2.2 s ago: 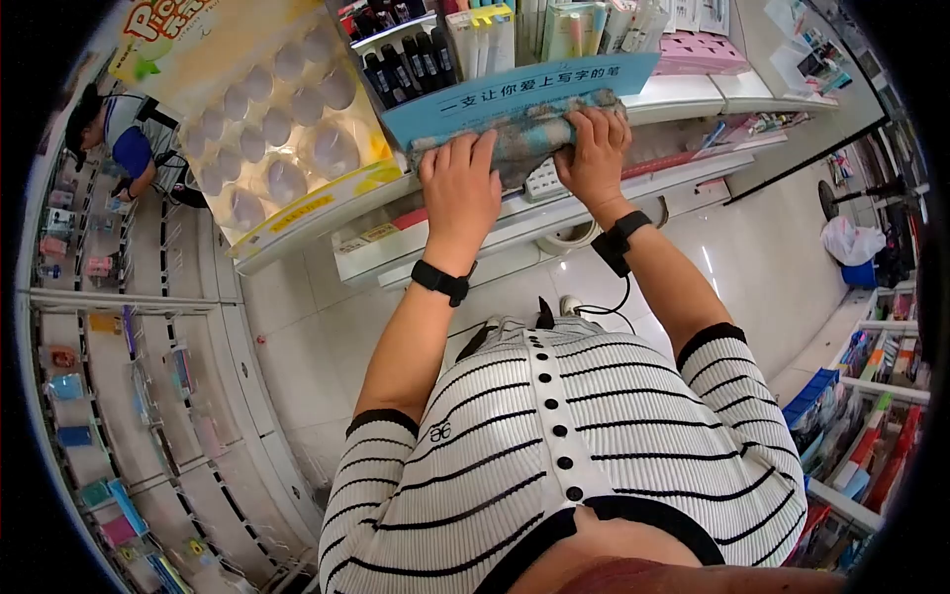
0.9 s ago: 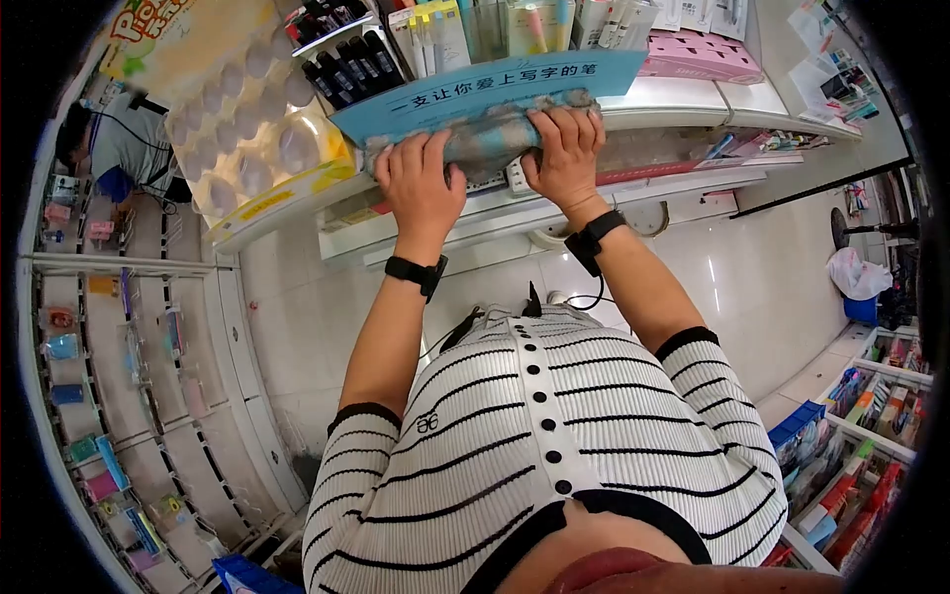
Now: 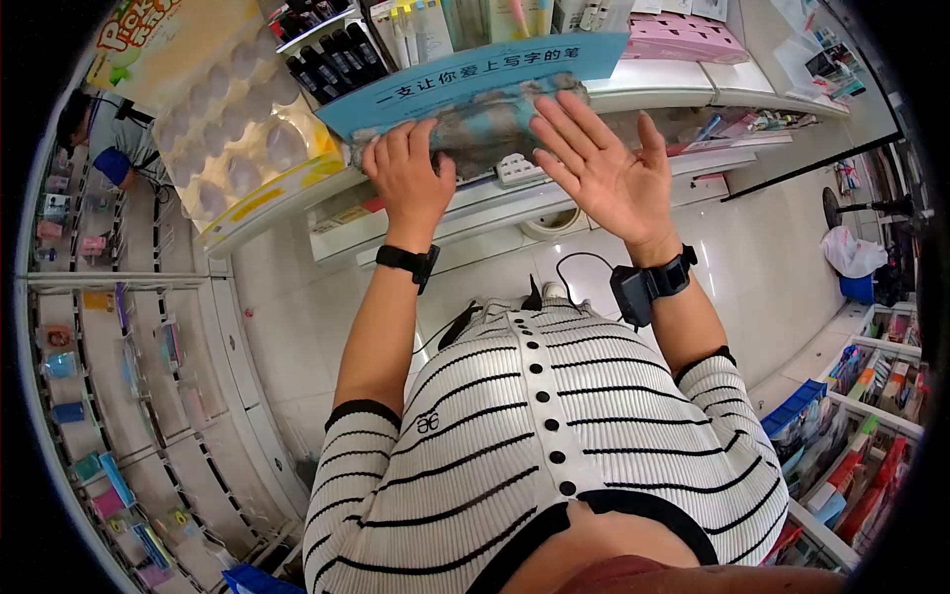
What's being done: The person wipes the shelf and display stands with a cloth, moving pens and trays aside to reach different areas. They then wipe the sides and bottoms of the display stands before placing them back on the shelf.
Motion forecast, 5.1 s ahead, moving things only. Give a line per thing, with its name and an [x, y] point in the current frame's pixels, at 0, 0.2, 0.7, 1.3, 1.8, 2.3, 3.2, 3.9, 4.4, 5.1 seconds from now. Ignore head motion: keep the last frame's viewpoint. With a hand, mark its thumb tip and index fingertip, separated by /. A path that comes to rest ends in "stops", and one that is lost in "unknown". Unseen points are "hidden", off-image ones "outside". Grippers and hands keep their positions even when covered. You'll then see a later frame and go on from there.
gray and blue striped cloth: [478, 128] [483, 123] [488, 126] [487, 125] [488, 140] [477, 150] [504, 126] [507, 125] [475, 248] [432, 212]
left hand: [440, 156]/[434, 122] [438, 154]/[432, 123] [439, 154]/[431, 123] [440, 155]/[432, 122] [440, 154]/[432, 121] [430, 170]/[435, 125] [442, 142]/[443, 117] [443, 161]/[449, 133] [434, 260]/[434, 245] [419, 243]/[414, 220]
right hand: [647, 113]/[559, 98] [647, 120]/[559, 116] [690, 175]/[573, 149] [570, 116]/[569, 99] [550, 127]/[536, 96] [556, 123]/[535, 94] [565, 118]/[559, 89] [589, 130]/[577, 110] [519, 236]/[513, 223] [471, 222]/[458, 202]

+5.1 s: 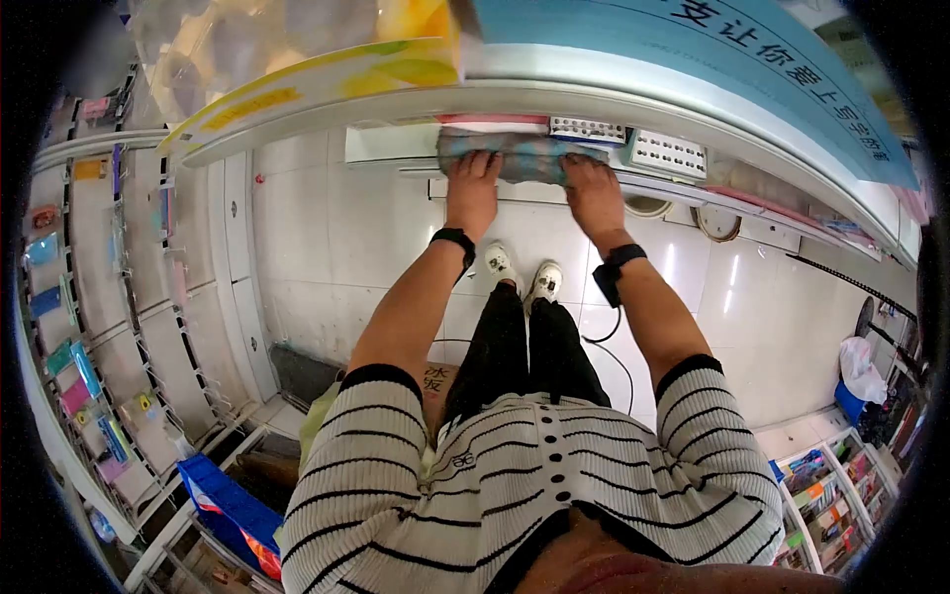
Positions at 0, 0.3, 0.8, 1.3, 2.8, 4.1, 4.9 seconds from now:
gray and blue striped cloth: [525, 156] [549, 156] [438, 156] [387, 167] [489, 153] [399, 167] [426, 168]
left hand: [493, 187]/[497, 156] [511, 184]/[527, 156] [393, 182]/[411, 158] [363, 189]/[366, 157] [457, 199]/[463, 155] [373, 195]/[377, 155] [390, 186]/[408, 151]
right hand: [570, 189]/[565, 158] [593, 195]/[588, 164] [471, 187]/[472, 161] [423, 178]/[416, 163] [537, 189]/[531, 154] [415, 184]/[430, 156] [439, 191]/[466, 151]

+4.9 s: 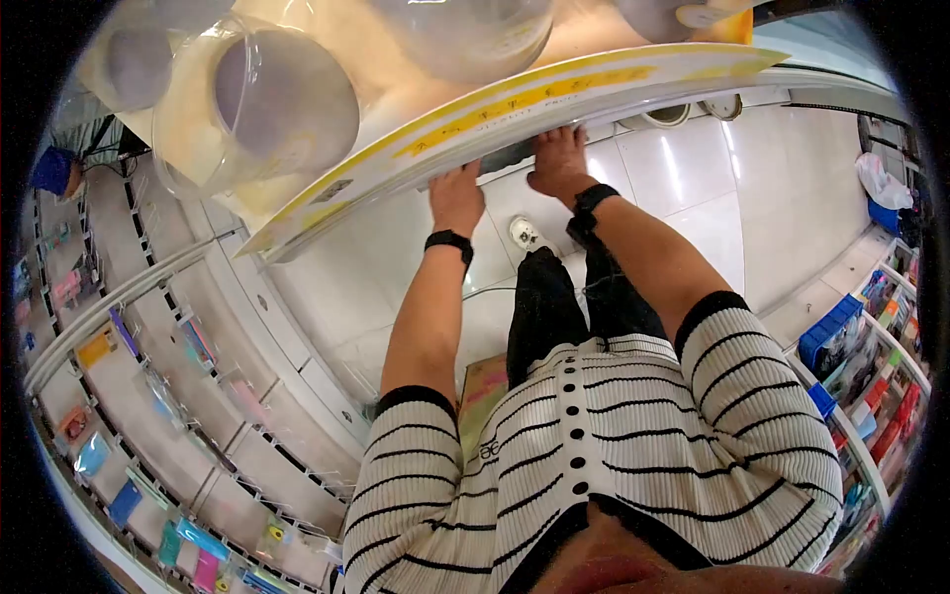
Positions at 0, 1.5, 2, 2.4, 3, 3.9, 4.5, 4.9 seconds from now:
gray and blue striped cloth: [506, 156] [597, 111] [661, 130] [792, 230] [722, 230] [551, 163] [552, 148] [641, 114]
left hand: [472, 190]/[479, 146] [585, 156]/[572, 119] [638, 161]/[630, 126] [686, 214]/[690, 170] [602, 261]/[592, 207] [425, 223]/[394, 195] [426, 210]/[387, 185] [487, 197]/[461, 150]
right hand: [535, 173]/[539, 124] [644, 117]/[637, 102] [714, 154]/[712, 135] [814, 224]/[813, 208] [820, 251]/[824, 231] [714, 158]/[721, 133] [697, 151]/[720, 132] [750, 134]/[779, 118]

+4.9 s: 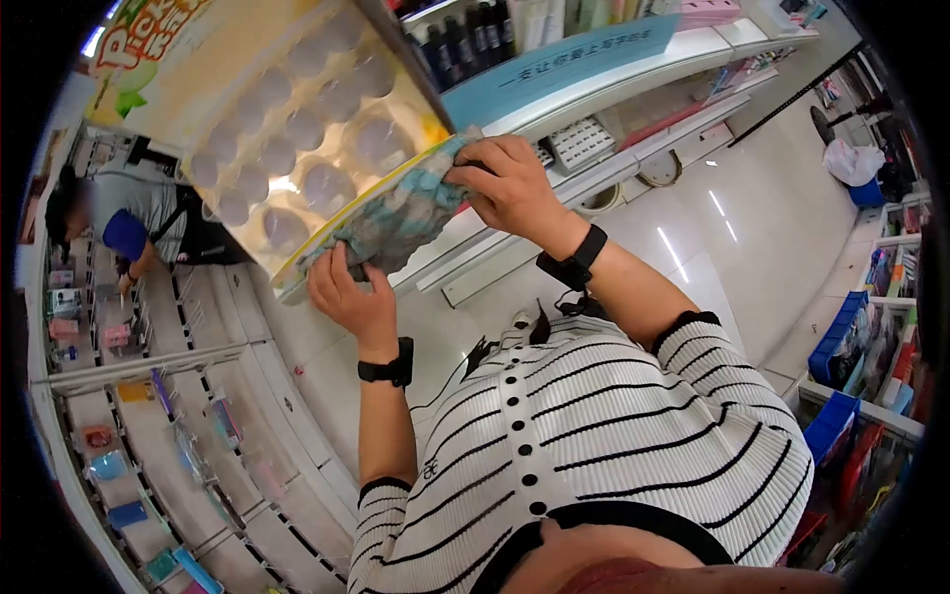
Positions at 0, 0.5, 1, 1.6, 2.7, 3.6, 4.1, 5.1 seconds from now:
gray and blue striped cloth: [398, 212] [551, 126] [653, 74] [651, 78] [745, 48] [721, 50] [755, 64] [703, 76]
left hand: [363, 266]/[338, 245] [501, 181]/[487, 146] [614, 117]/[603, 75] [611, 121]/[606, 83] [741, 79]/[742, 42] [710, 79]/[705, 44] [727, 77]/[736, 61] [675, 123]/[684, 101]
right hand: [474, 191]/[453, 177] [615, 115]/[606, 96] [697, 76]/[690, 57] [693, 77]/[686, 57] [763, 43]/[753, 30] [738, 43]/[733, 38] [777, 66]/[769, 50] [729, 64]/[715, 50]

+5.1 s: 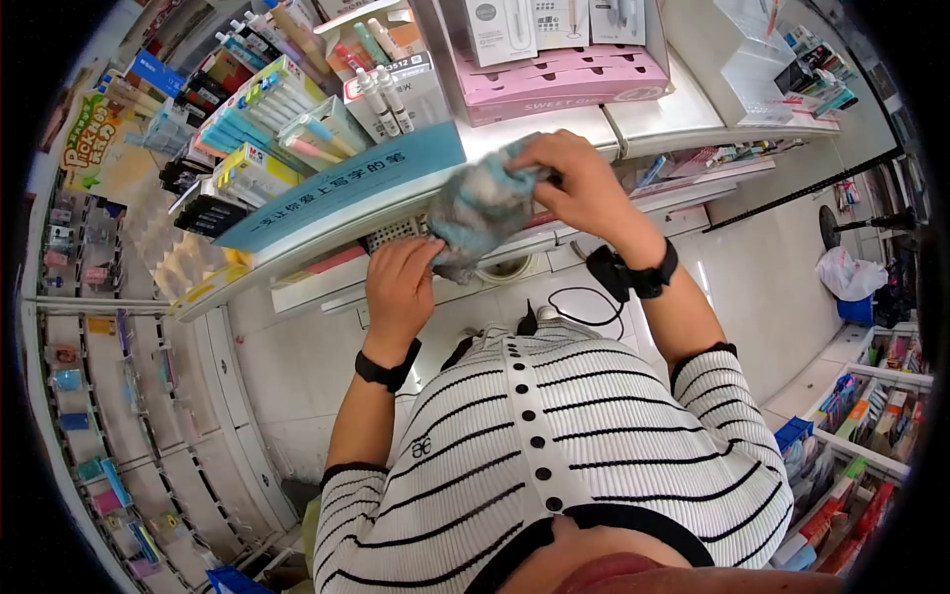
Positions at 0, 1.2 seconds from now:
gray and blue striped cloth: [481, 205] [401, 213]
left hand: [424, 264]/[437, 241] [345, 243]/[339, 214]
right hand: [542, 183]/[517, 164] [466, 214]/[445, 177]

